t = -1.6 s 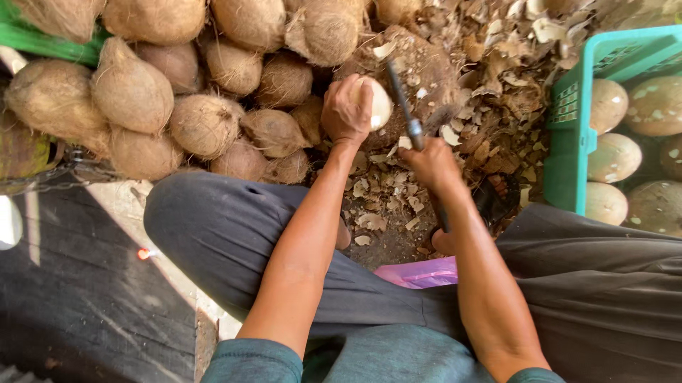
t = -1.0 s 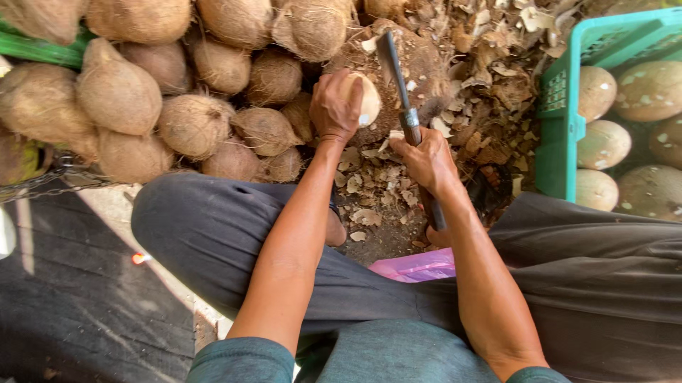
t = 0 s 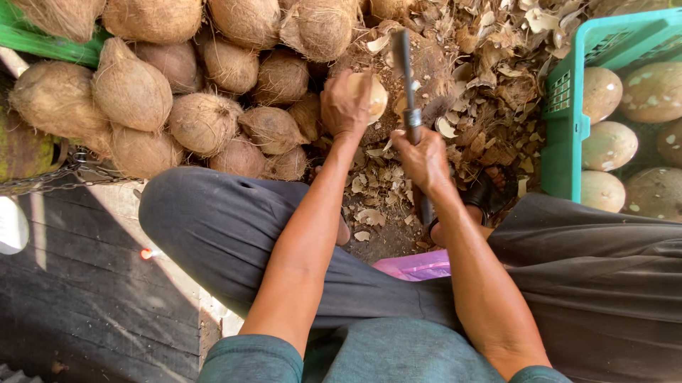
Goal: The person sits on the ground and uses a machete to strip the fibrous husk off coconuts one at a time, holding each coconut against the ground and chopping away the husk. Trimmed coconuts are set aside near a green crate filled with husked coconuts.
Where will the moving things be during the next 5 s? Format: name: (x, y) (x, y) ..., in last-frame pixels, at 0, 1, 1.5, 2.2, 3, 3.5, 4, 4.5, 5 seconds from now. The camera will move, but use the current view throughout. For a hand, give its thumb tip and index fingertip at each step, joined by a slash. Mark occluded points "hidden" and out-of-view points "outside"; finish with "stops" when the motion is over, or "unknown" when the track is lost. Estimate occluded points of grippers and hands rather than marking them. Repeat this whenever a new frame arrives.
machete with wooden handle: (412, 117) (398, 133) (397, 140) (397, 132) (404, 120) (398, 127) (397, 134) (407, 124) (427, 105)
pale husked coconut: (362, 99) (360, 105) (359, 107) (357, 104) (357, 103) (354, 100) (354, 107) (358, 106) (365, 81)
left hand: (357, 70)/(348, 72) (354, 77)/(350, 83) (354, 72)/(350, 87) (354, 72)/(353, 83) (356, 74)/(350, 86) (355, 71)/(349, 82) (353, 72)/(349, 83) (372, 96)/(352, 81) (385, 104)/(368, 59)
right hand: (396, 138)/(404, 151) (395, 146)/(399, 155) (398, 153)/(401, 160) (383, 146)/(393, 157) (393, 148)/(401, 154) (385, 146)/(394, 156) (382, 150)/(386, 155) (396, 148)/(408, 155) (409, 128)/(419, 140)

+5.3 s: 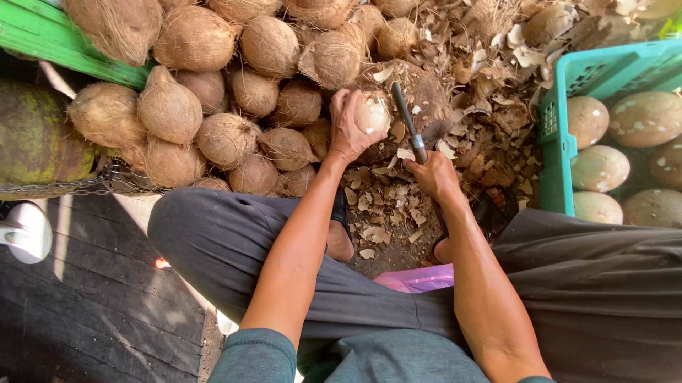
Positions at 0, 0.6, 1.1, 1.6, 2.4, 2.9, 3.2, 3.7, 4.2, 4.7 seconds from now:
machete with wooden handle: (417, 141) (430, 145) (444, 143) (446, 147) (447, 145) (431, 148) (441, 146) (449, 142) (461, 132) (468, 128)
pale husked coconut: (368, 115) (379, 122) (388, 121) (398, 118) (395, 119) (394, 118) (400, 118) (389, 120) (382, 114) (394, 111)
left hand: (387, 136)/(360, 91) (396, 103)/(369, 95) (393, 94)/(388, 91) (384, 89)/(396, 104) (386, 93)/(396, 104) (387, 92)/(398, 108) (387, 88)/(396, 100) (412, 104)/(386, 102) (370, 108)/(378, 93) (385, 106)/(392, 85)
right hand: (408, 165)/(418, 175) (421, 164)/(435, 175) (429, 161)/(444, 174) (434, 158)/(446, 175) (438, 156)/(445, 173) (431, 155)/(434, 167) (429, 151)/(442, 163) (437, 156)/(450, 170) (442, 142)/(448, 157) (457, 157)/(477, 135)

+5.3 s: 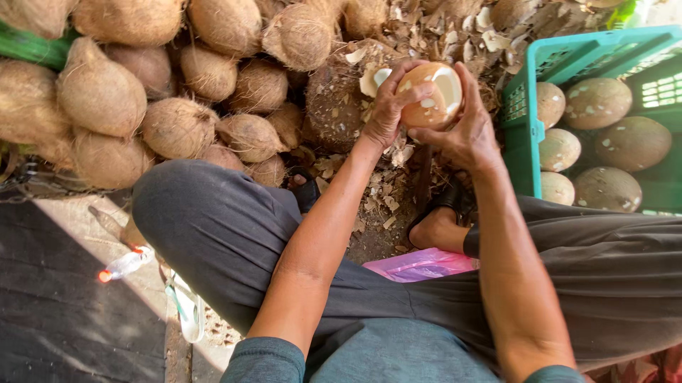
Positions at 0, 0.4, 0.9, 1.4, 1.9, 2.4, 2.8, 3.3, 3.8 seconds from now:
machete with wooden handle: (431, 125) (429, 136) (429, 136) (429, 136) (429, 136) (429, 136) (435, 133) (458, 106) (414, 95)
pale husked coconut: (429, 96) (673, 46) (608, 139) (611, 148) stops
coconut shell piece with white flesh: (378, 80) (378, 80) (379, 88) (368, 96) (368, 95) (349, 22) (326, 65) (311, 26) (298, 9)
left hand: (424, 91)/(429, 65) (457, 85)/(438, 48) (372, 96)/(362, 86) (357, 113)/(351, 112) (353, 102)/(344, 91) (330, 17)/(335, 2) (306, 76)/(308, 73) (295, 46)/(297, 44) (285, 30)/(285, 29)
right hand: (410, 136)/(462, 62) (571, 116)/(654, 34) (583, 165)/(634, 140) (583, 163)/(624, 143) (595, 165)/(628, 147) (603, 71)/(616, 35) (419, 150)/(444, 133) (452, 121)/(460, 119) (421, 115)/(430, 89)

